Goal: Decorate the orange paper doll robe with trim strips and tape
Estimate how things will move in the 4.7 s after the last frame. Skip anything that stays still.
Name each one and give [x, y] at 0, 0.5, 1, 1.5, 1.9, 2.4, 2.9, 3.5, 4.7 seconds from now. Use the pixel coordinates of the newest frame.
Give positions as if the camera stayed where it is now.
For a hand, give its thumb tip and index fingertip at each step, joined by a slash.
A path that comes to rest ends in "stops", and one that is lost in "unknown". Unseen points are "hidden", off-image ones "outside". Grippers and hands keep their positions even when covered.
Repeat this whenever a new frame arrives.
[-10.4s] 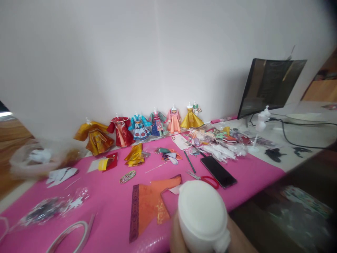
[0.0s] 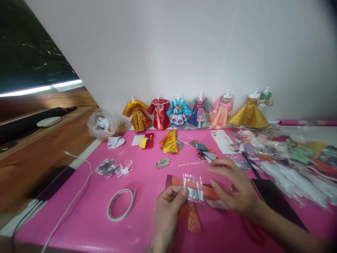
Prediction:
small clear plastic packet with silver trim: [193, 192] [191, 196] [195, 205] [194, 201] [195, 203] [195, 203] [189, 200] [185, 199] [173, 205]
red-handled scissors: [249, 226] [249, 226] [249, 226] [249, 226] [249, 226] [249, 226] [249, 207] [251, 212] [197, 224]
left hand: [187, 190]/[187, 196] [186, 195]/[188, 198] [193, 197]/[188, 203] [188, 192]/[192, 196] [189, 193]/[192, 193] [206, 206]/[200, 201] [198, 199]/[194, 199] [196, 201]/[192, 203] [179, 206]/[179, 212]
right hand: [213, 179]/[205, 173] [196, 191]/[197, 203] [197, 203]/[194, 210] [197, 199]/[197, 207] [200, 197]/[203, 206] [202, 199]/[205, 209] [246, 207]/[245, 206] [250, 220]/[247, 205] [192, 233]/[190, 229]

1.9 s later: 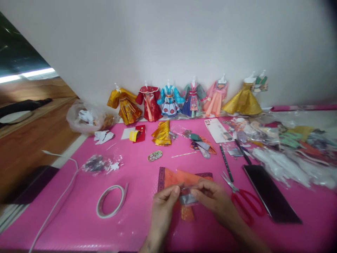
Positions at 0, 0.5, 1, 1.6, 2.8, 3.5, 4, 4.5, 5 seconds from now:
small clear plastic packet with silver trim: [187, 196] [186, 196] [181, 193] [176, 193] [163, 200] [126, 201] [127, 201] [125, 202] [122, 200]
red-handled scissors: [240, 196] [240, 196] [239, 195] [241, 200] [190, 221] [137, 214] [137, 210] [134, 210] [135, 205]
left hand: [180, 187]/[184, 186] [197, 199]/[192, 193] [190, 192]/[186, 191] [187, 194]/[185, 195] [170, 202]/[170, 207] [132, 202]/[131, 211] [131, 203]/[132, 210] [131, 203]/[134, 209] [127, 201]/[129, 207]
right hand: [192, 190]/[195, 199] [194, 192]/[197, 201] [237, 194]/[236, 192] [241, 207]/[238, 192] [183, 227]/[182, 222] [138, 212]/[143, 219] [144, 200]/[146, 217] [139, 206]/[145, 217] [134, 211]/[143, 207]

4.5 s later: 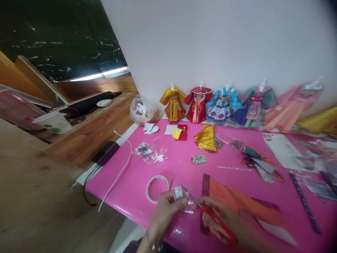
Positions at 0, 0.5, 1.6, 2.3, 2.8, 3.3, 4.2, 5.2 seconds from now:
small clear plastic packet with silver trim: [181, 195] [177, 191] [208, 195] [222, 196] [202, 167] [198, 158] [200, 154] [198, 152]
red-handled scissors: [207, 212] [205, 205] [276, 212] [296, 210] stops
left hand: [189, 199]/[188, 205] [184, 195]/[181, 200] [218, 198]/[213, 202] [217, 187]/[213, 194] [197, 161]/[199, 166] [192, 153]/[192, 156] [194, 151]/[193, 151] [194, 150]/[193, 149]
right hand: [200, 206]/[199, 219] [192, 208]/[195, 207] [260, 217]/[256, 208] [222, 184]/[222, 197] [215, 169]/[205, 165] [200, 155]/[201, 153] [199, 153]/[199, 151] [199, 151]/[198, 149]

